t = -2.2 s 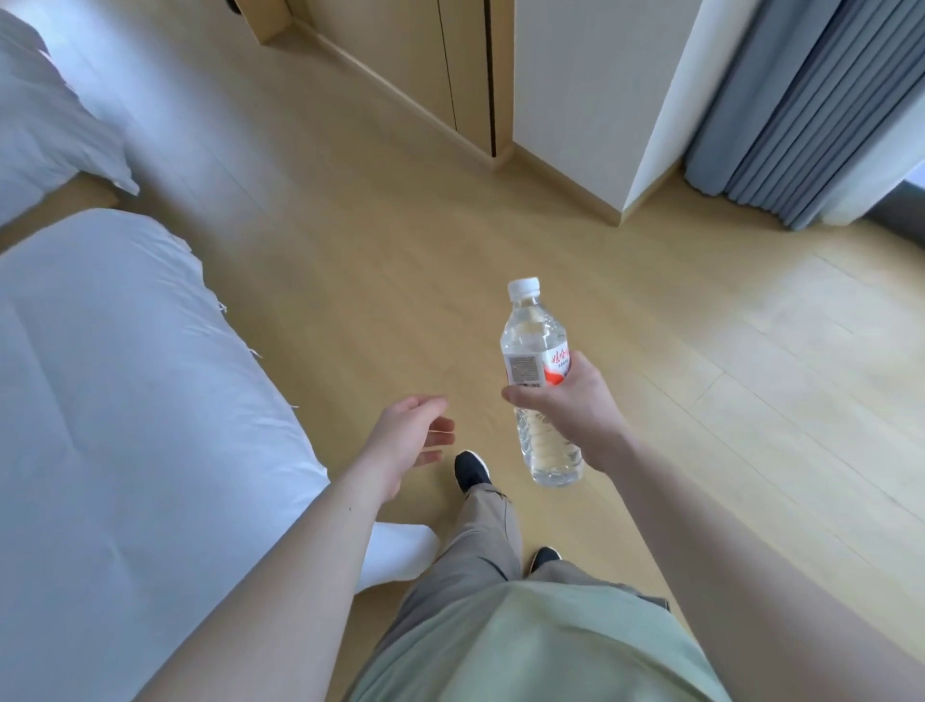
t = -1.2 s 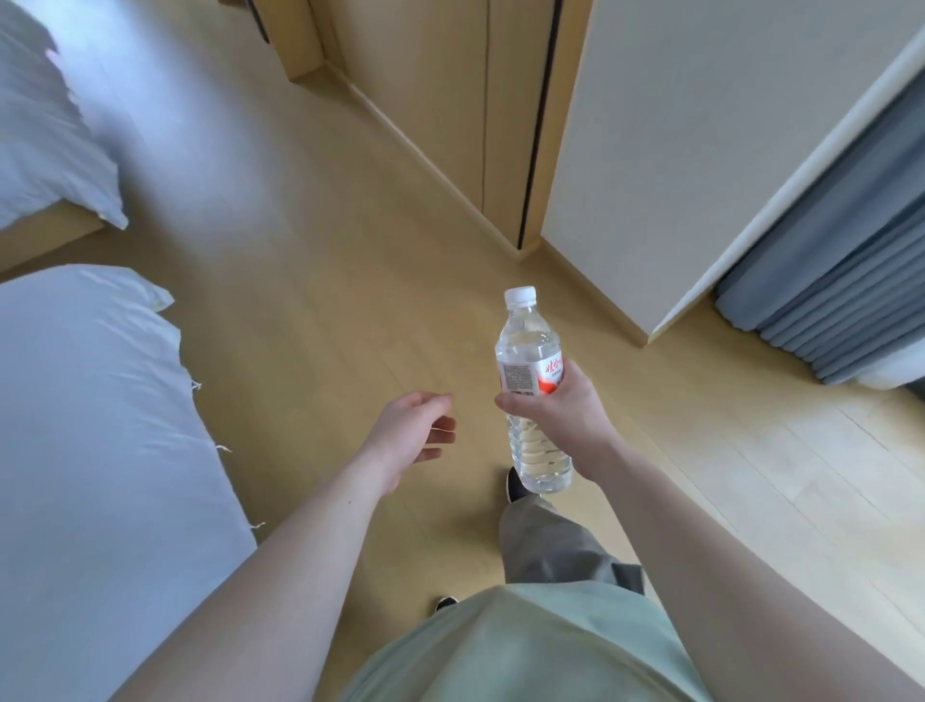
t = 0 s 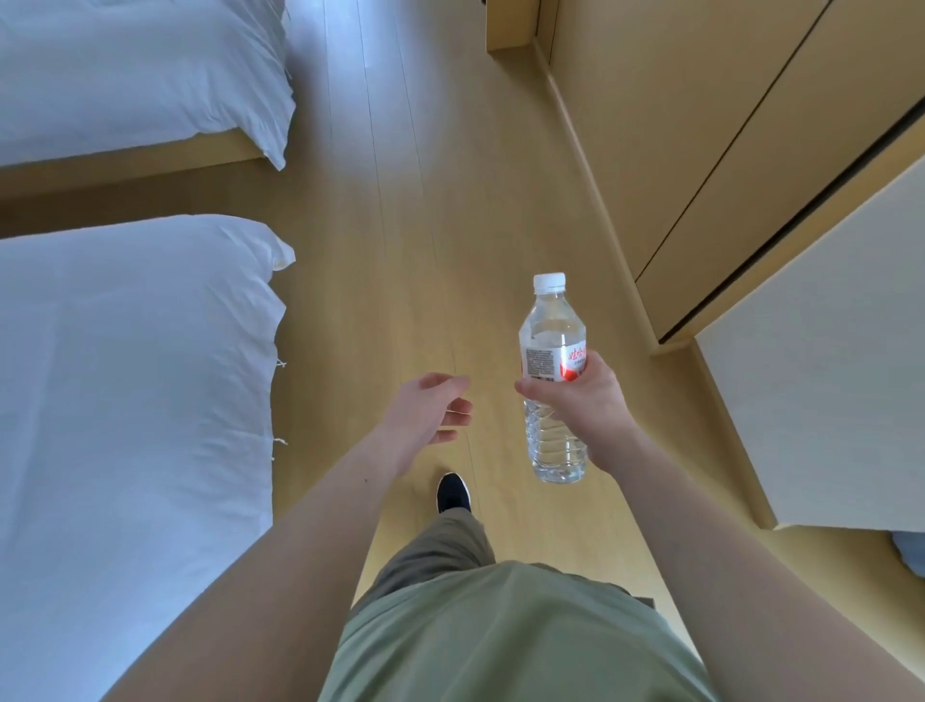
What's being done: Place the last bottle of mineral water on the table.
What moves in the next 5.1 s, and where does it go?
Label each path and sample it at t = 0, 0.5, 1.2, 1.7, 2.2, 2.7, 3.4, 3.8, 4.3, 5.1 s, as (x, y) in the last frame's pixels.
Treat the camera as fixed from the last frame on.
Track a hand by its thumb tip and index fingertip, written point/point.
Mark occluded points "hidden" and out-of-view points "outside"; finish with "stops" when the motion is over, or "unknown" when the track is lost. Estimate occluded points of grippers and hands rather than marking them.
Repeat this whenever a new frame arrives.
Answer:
red-label water bottle: (554, 379) (469, 258) (456, 111) (452, 66) (405, 5) outside outside outside outside outside
left hand: (465, 376)/(466, 383) (399, 253)/(402, 265) (406, 113)/(409, 132) (395, 70)/(398, 88) (350, 7)/(355, 24) outside outside outside outside outside
right hand: (515, 385)/(545, 362) (433, 263)/(464, 246) (429, 109)/(451, 105) (428, 67)/(448, 63) (384, 8)/(403, 4) outside outside outside outside outside

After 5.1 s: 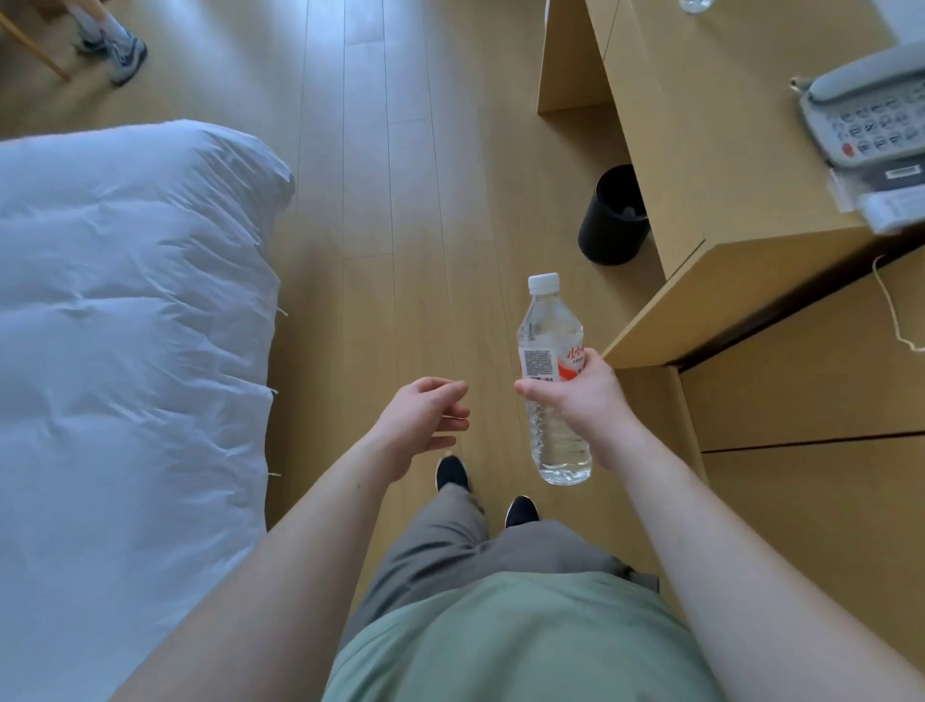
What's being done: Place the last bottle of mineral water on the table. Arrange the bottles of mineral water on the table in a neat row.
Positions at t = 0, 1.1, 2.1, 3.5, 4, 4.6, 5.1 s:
red-label water bottle: (554, 381) (499, 124) outside outside outside outside outside
left hand: (462, 383)/(463, 389) (453, 115)/(455, 130) outside outside outside outside outside
right hand: (515, 384)/(545, 356) (469, 121)/(500, 116) outside outside outside outside outside

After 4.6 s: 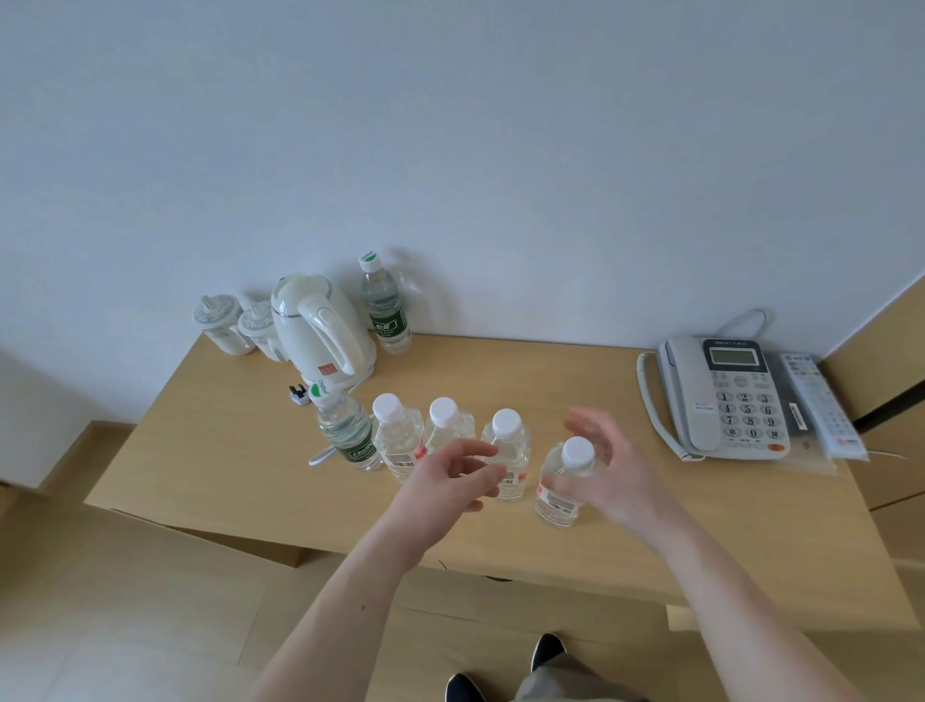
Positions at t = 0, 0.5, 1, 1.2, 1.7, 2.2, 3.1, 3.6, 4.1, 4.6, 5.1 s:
green-label water bottle: (345, 427) (345, 427) (345, 427) (345, 427) (345, 427) (363, 423) (415, 329) (416, 309) (421, 302) (417, 294) (417, 294)
left hand: (501, 466)/(498, 451) (463, 440)/(462, 424) (412, 405)/(413, 388) (364, 373)/(366, 357) (330, 404)/(334, 376) (351, 402)/(348, 370) (415, 293)/(411, 279) (420, 276)/(414, 276) (426, 273)/(418, 270) (414, 278)/(400, 256) (412, 371)/(416, 348)
right hand: (538, 486)/(564, 411) (501, 454)/(518, 379) (447, 434)/(456, 365) (419, 424)/(430, 361) (345, 395)/(375, 354) (367, 380)/(396, 343) (409, 326)/(433, 309) (430, 331)/(446, 307) (431, 339)/(447, 316) (418, 344)/(435, 322) (410, 361)/(430, 341)

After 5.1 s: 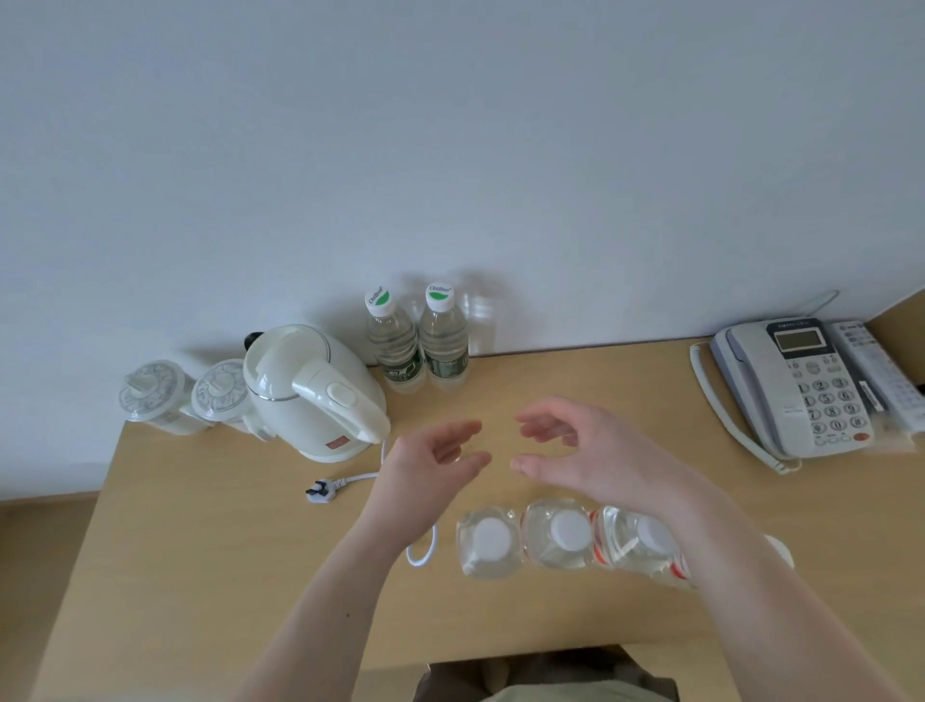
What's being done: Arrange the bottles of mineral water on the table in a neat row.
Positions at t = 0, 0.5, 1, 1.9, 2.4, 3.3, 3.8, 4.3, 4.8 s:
red-label water bottle: (488, 541) (488, 541) (490, 538) (508, 391) (505, 342) (493, 333) (488, 326) stops
left hand: (487, 456)/(483, 421) (495, 489)/(495, 474) (507, 560)/(505, 509) (523, 387)/(524, 362) (523, 330)/(519, 298) (506, 309)/(499, 268) (501, 331)/(498, 287) (536, 453)/(536, 420) (584, 594)/(577, 498)
right hand: (507, 465)/(509, 416) (515, 500)/(515, 460) (518, 524)/(514, 480) (543, 413)/(535, 385) (542, 387)/(537, 364) (538, 381)/(535, 359) (543, 406)/(542, 380) (566, 452)/(562, 418) (595, 487)/(588, 474)

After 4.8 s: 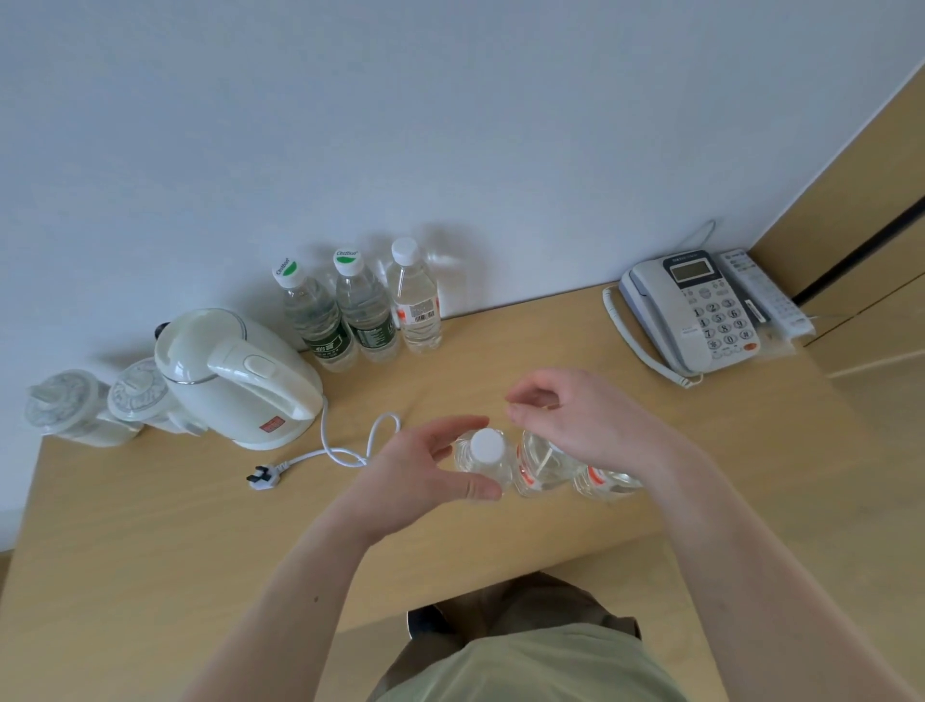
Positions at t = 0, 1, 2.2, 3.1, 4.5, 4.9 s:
red-label water bottle: (484, 457) (477, 427) (468, 298) (465, 287) (451, 286) (451, 286)
left hand: (503, 499)/(493, 422) (493, 426)/(491, 392) (482, 275)/(478, 249) (471, 268)/(456, 229) (529, 447)/(552, 415) (575, 454)/(569, 419)
right hand: (504, 405)/(501, 399) (518, 389)/(512, 384) (511, 295)/(507, 289) (500, 299)/(499, 287) (576, 417)/(565, 399) (581, 406)/(568, 392)

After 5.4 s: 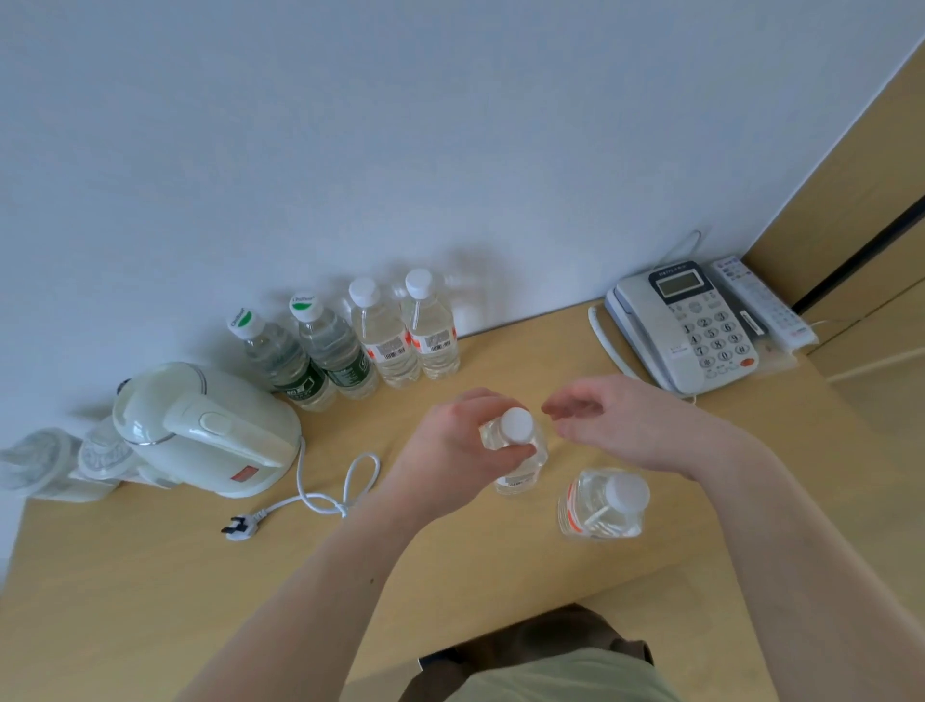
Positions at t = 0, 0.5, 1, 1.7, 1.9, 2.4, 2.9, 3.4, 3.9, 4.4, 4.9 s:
red-label water bottle: (603, 504) (603, 504) (603, 504) (603, 504) (603, 504) (603, 504) (603, 504) (610, 505) (589, 445) (571, 359) (545, 301)
red-label water bottle: (516, 450) (503, 372) (493, 324) (489, 310) (477, 304) stops
left hand: (530, 446)/(526, 419) (516, 358)/(514, 336) (500, 300)/(500, 278) (488, 284)/(483, 245) (482, 290)/(479, 250) (496, 347)/(504, 312) (591, 461)/(611, 431) (632, 520)/(634, 476) (617, 438)/(605, 418) (589, 342)/(579, 326) (556, 282)/(545, 277)
right hand: (550, 422)/(536, 404) (539, 354)/(527, 344) (533, 320)/(520, 313) (524, 311)/(511, 306) (533, 319)/(519, 311) (559, 380)/(549, 372) (630, 443)/(607, 442) (660, 494)/(624, 468) (655, 442)/(619, 414) (622, 359)/(595, 333) (588, 314)/(567, 289)

